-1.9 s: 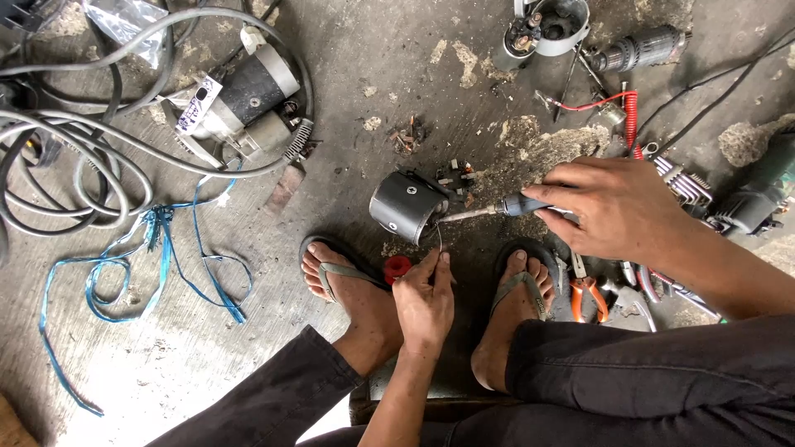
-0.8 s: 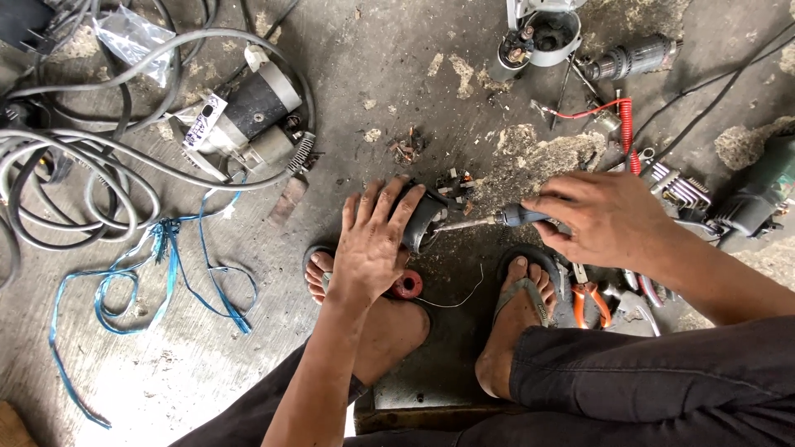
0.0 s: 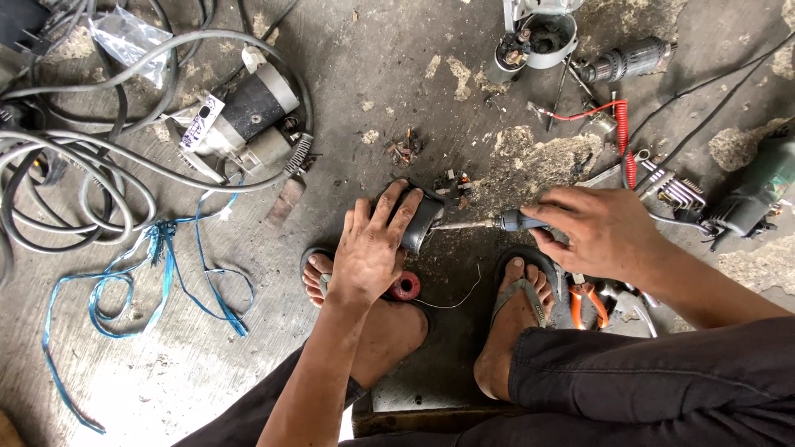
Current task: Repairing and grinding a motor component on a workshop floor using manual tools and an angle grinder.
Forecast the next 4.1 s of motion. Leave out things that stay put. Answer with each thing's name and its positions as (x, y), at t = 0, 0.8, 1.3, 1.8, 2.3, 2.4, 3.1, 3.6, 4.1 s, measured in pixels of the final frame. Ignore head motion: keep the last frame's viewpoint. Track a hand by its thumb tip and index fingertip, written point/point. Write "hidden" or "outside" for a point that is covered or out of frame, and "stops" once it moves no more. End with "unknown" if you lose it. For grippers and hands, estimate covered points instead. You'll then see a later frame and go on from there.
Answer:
red and blue spool of solder wire: (405, 286) (405, 286) (405, 286) (405, 286) (406, 286) (402, 285) (397, 275) stops
left hand: (389, 246)/(418, 191) (388, 247)/(420, 192) (412, 266)/(399, 203) (480, 290)/(464, 280) (467, 280)/(467, 280) (452, 272)/(457, 273) (440, 261)/(445, 264) (438, 257)/(444, 259) (436, 255)/(443, 256)

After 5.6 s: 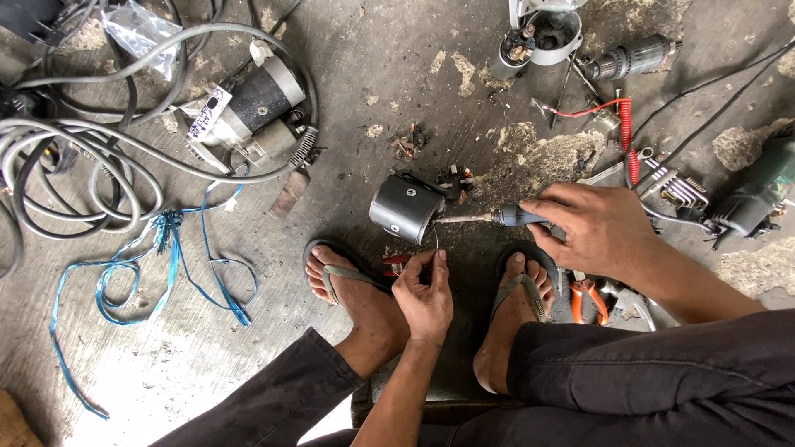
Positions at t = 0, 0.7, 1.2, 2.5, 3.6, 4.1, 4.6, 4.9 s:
soldering iron with blue-grey handle: (503, 216) (503, 216) (504, 215) (565, 174) (582, 184) (609, 192) (603, 191) (591, 195)
black cylindrical motor housing: (406, 209) (406, 209) (406, 209) (406, 209) (417, 209) (454, 125) (463, 116) (469, 103)
red and blue spool of solder wire: (396, 264) (395, 264) (395, 265) (417, 270) stops
left hand: (435, 254)/(442, 253) (434, 255)/(441, 254) (435, 256)/(440, 253) (445, 279)/(426, 277) (450, 233)/(398, 172) (463, 165)/(439, 90) (462, 168)/(429, 73) (462, 122)/(439, 86)
right hand: (537, 222)/(527, 208) (533, 223)/(523, 208) (535, 223)/(527, 208) (583, 186)/(584, 169) (596, 206)/(603, 184) (616, 213)/(623, 196) (614, 208)/(618, 193) (604, 212)/(609, 196)

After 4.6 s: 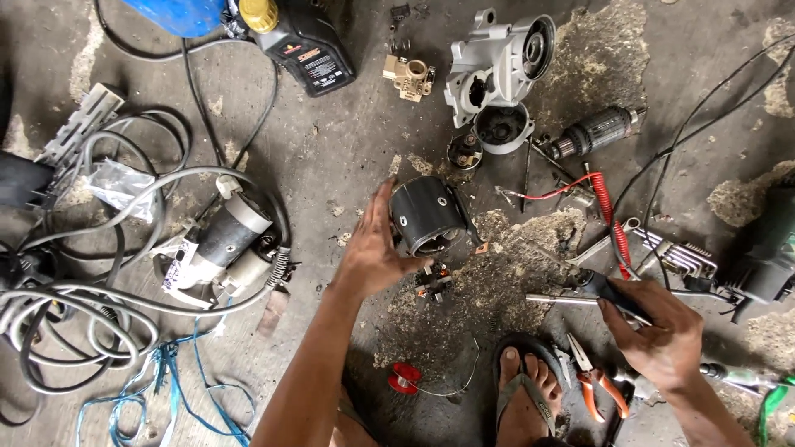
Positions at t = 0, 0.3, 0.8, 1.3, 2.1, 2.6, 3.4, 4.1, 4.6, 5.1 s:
soldering iron with blue-grey handle: (589, 282) (576, 287) (571, 285) (567, 288) (566, 303) (575, 310) (556, 308) stops
red and blue spool of solder wire: (404, 377) (404, 377) (404, 377) (404, 377) (404, 377) (404, 377) (404, 377) (426, 334) (430, 330) (431, 326)
left hand: (433, 272)/(386, 181) (411, 255)/(395, 198) (422, 262)/(390, 181) (421, 266)/(381, 184) (357, 263)/(359, 241) (481, 309)/(463, 297) (464, 386)/(464, 374) (476, 326)/(476, 325) (488, 324)/(486, 326) (489, 322)/(487, 323)
right hand: (603, 301)/(605, 286) (593, 306)/(595, 288) (587, 304)/(588, 291) (584, 309)/(584, 293) (587, 328)/(588, 303) (596, 333)/(596, 318) (573, 315)/(569, 303) stops

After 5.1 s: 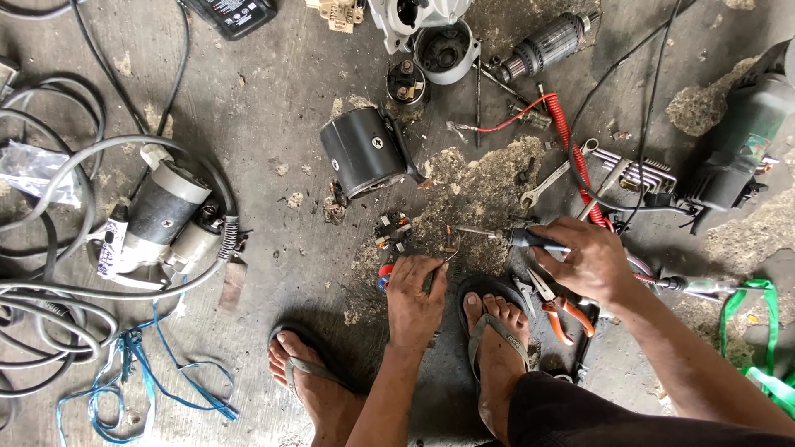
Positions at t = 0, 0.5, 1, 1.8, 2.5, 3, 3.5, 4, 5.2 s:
red and blue spool of solder wire: (385, 276) (383, 275) (384, 276) (383, 275) (379, 277) (350, 296) stops
left hand: (443, 263)/(442, 264) (442, 264)/(441, 266) (441, 262)/(441, 265) (441, 261)/(440, 264) (432, 263)/(433, 266) (441, 272)/(426, 263) (450, 250)/(437, 245) (450, 249)/(432, 245) (446, 250)/(430, 244)

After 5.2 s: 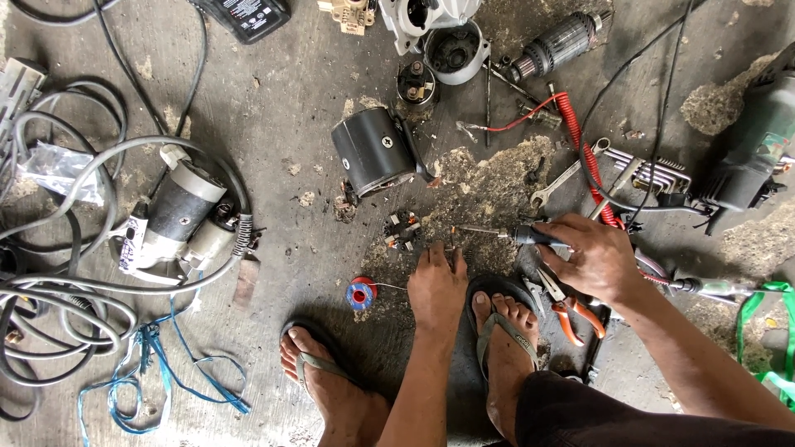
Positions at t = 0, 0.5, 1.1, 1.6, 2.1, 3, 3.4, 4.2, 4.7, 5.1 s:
soldering iron with blue-grey handle: (522, 235) (522, 235) (521, 234) (521, 233) (521, 234) (542, 224) (552, 213) (491, 189) stops
small carbon brush with copper lead: (453, 236) (453, 234) (453, 234) (453, 233) (453, 233) (419, 232) (398, 231) (392, 201) stops
left hand: (455, 251)/(439, 244) (454, 250)/(440, 245) (450, 251)/(440, 246) (455, 251)/(439, 246) (455, 249)/(440, 246) (435, 266)/(429, 263) (403, 250)/(400, 242) (397, 223)/(407, 221) stops
right hand: (541, 243)/(537, 230) (538, 245)/(535, 230) (540, 244)/(537, 229) (540, 243)/(537, 229) (540, 243)/(538, 230) (555, 235)/(556, 220) (568, 232)/(568, 211) (519, 196)/(512, 177) stops

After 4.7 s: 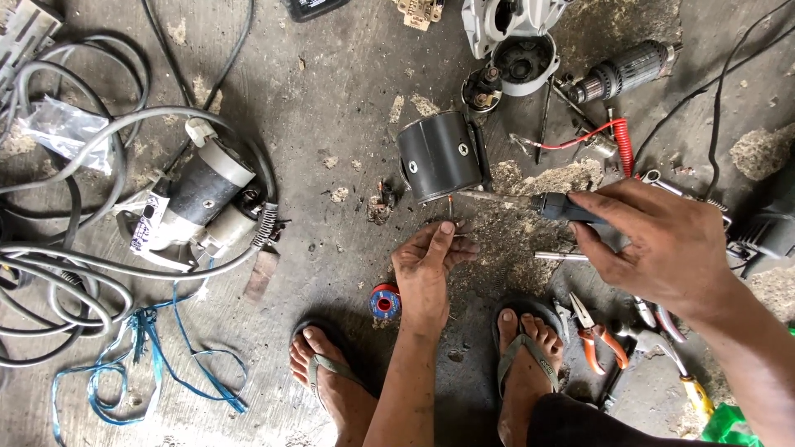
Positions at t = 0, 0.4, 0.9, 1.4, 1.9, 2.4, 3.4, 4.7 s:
red and blue spool of solder wire: (385, 302) (385, 302) (385, 302) (385, 302) (377, 299) (388, 293) (421, 276) hidden
left hand: (448, 229)/(460, 224) (447, 229)/(459, 227) (446, 229)/(459, 226) (439, 245)/(450, 236) (441, 326)/(447, 307) (411, 238)/(404, 223) (411, 255)/(410, 240) (436, 233)/(438, 226)

